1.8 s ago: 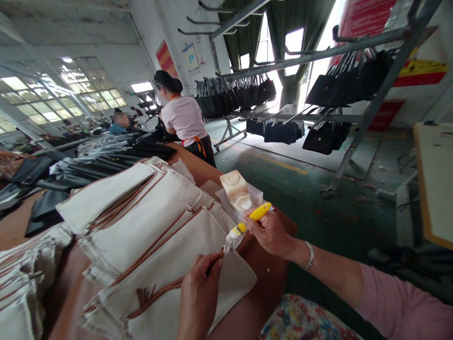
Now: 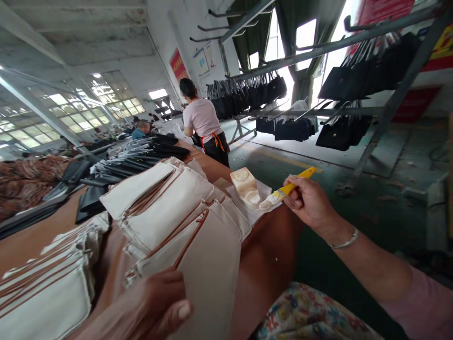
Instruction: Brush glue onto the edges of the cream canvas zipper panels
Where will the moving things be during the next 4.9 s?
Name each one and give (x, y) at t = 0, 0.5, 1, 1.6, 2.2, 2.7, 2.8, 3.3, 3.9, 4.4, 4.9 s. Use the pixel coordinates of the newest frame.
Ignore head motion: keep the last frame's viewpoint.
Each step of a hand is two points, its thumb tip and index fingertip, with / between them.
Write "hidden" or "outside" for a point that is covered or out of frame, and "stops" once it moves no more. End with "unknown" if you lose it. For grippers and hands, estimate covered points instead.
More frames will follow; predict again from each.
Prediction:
yellow-handled glue brush: (287, 190) (270, 202) (272, 203) (264, 212) (251, 217) (239, 221) (243, 220) (241, 233) (251, 229) (246, 220) (242, 212)
cream canvas zipper panel: (198, 288) (189, 269) (190, 277) (189, 284) (193, 282) (200, 280) (201, 281) (200, 292) (187, 337) outside (89, 274)
left hand: (194, 303)/(181, 325) (208, 244)/(206, 240) (207, 279)/(207, 275) (215, 269)/(223, 263) (219, 246)/(219, 247) (223, 254)/(226, 254) (224, 255)/(226, 256) (227, 268)/(228, 271) (201, 299)/(195, 310) (1, 315)/outside (109, 257)/(109, 253)
right hand: (289, 179)/(289, 186) (273, 193)/(273, 201) (273, 195)/(273, 201) (265, 203)/(265, 209) (251, 207)/(252, 214) (237, 216)/(239, 222) (238, 216)/(240, 222) (235, 223)/(241, 234) (247, 220)/(249, 229) unknown

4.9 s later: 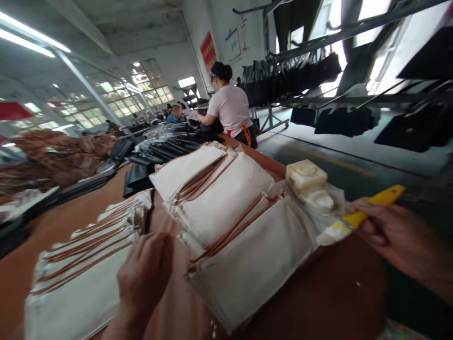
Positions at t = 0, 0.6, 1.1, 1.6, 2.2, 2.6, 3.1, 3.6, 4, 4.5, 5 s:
yellow-handled glue brush: (358, 217) (378, 184) (351, 187) (355, 188) (373, 195) (406, 214) (405, 230) (409, 228) (422, 230) outside (382, 213)
cream canvas zipper panel: (251, 262) (270, 252) (276, 264) (277, 270) (279, 278) (292, 287) (303, 302) (315, 317) (330, 329) outside (280, 290)
left hand: (175, 242)/(172, 235) (285, 208)/(276, 209) (295, 235)/(288, 236) (288, 231)/(281, 237) (292, 232)/(288, 235) (322, 245)/(314, 242) (349, 270)/(344, 269) (365, 297)/(360, 297) (370, 305)/(366, 305) unknown
right hand: (361, 204)/(357, 211) (381, 179)/(368, 185) (348, 184)/(339, 187) (350, 191)/(341, 191) (379, 190)/(366, 193) (405, 207)/(391, 211) (406, 221)/(398, 228) (398, 213)/(395, 226) (425, 210)/(417, 221) outside (386, 202)/(377, 211)

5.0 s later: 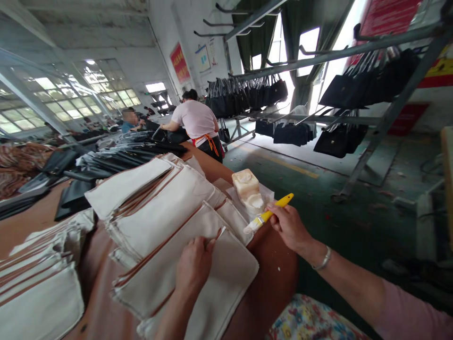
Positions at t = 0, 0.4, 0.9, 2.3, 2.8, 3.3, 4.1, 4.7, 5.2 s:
yellow-handled glue brush: (268, 213) (243, 213) (250, 207) (262, 225) (262, 205) (262, 188) (272, 204) (240, 196) (254, 197)
cream canvas zipper panel: (203, 291) (208, 273) (222, 258) outside outside outside (92, 246) stops
cream canvas zipper panel: (171, 255) (171, 255) (171, 255) (171, 255) (171, 255) (183, 250) (190, 251) (193, 258) (197, 270)
left hand: (212, 242)/(209, 247) (223, 239)/(225, 238) (234, 249)/(238, 246) (194, 308)/(190, 317) outside (168, 243)/(169, 234) (207, 217)/(204, 215) (221, 227)/(220, 227) (230, 244)/(231, 244)
right hand: (269, 205)/(268, 212) (240, 206)/(241, 214) (249, 201)/(250, 210) (261, 214)/(260, 220) unknown

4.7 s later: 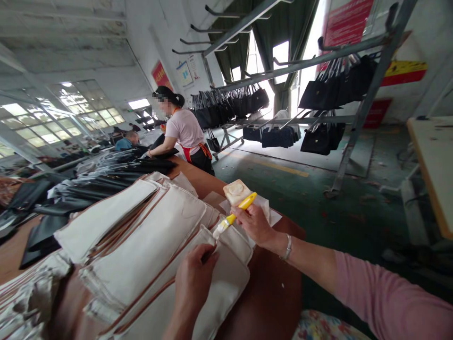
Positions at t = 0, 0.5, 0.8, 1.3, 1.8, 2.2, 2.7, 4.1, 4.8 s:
yellow-handled glue brush: (234, 215) (249, 215) (251, 237) (287, 196) (294, 213) (284, 221) (269, 219) hidden (260, 234)
cream canvas zipper panel: (188, 297) (193, 314) (196, 321) (242, 312) (246, 318) (239, 307) (246, 300) hidden outside
left hand: (217, 253)/(216, 252) (229, 274)/(231, 272) (232, 282)/(232, 283) (234, 289)/(227, 289) (172, 305)/(165, 308) (248, 252)/(243, 251) (254, 259)/(256, 253) outside (43, 318)/(42, 306)
right hand: (235, 208)/(235, 216) (247, 208)/(247, 218) (244, 223)/(248, 234) (291, 185)/(288, 194) (295, 202)/(294, 209) (284, 211)/(284, 219) (269, 211)/(272, 221) unknown

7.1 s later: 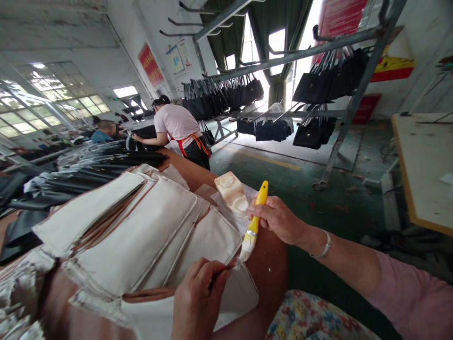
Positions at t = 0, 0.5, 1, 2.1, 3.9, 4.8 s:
yellow-handled glue brush: (255, 222) (285, 186) (254, 193) (251, 236) (245, 235) (269, 223)
cream canvas zipper panel: (193, 304) (225, 335) (228, 298) (226, 317) outside hidden
cream canvas zipper panel: (134, 233) (134, 233) (134, 233) (134, 233) (134, 233) (154, 233)
left hand: (226, 272)/(226, 271) (188, 248)/(198, 275) (197, 265)/(198, 262) (235, 276)/(237, 270) outside (163, 196)/(159, 200)
right hand: (247, 211)/(250, 222) (288, 173)/(283, 182) (251, 192)/(251, 197) (251, 228)/(255, 238) (242, 229)/(248, 232) (270, 210)/(269, 218)

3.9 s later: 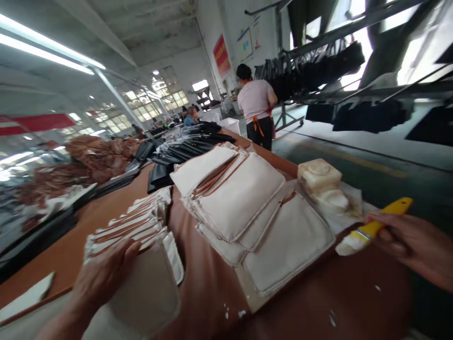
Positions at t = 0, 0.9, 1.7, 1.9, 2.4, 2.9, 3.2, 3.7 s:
yellow-handled glue brush: (374, 227) (428, 223) outside (435, 207) outside outside outside (362, 183)
cream canvas zipper panel: (239, 192) (253, 192) (356, 257) (366, 269) (346, 267) (326, 266) outside (278, 244)
left hand: (139, 248)/(138, 253) (260, 162)/(252, 166) (367, 252)/(355, 241) (384, 260)/(372, 247) unknown
right hand: (372, 217)/(375, 224) (435, 207)/(423, 217) outside/(442, 196) (439, 193)/(441, 212) outside outside outside (359, 181)/(355, 185)

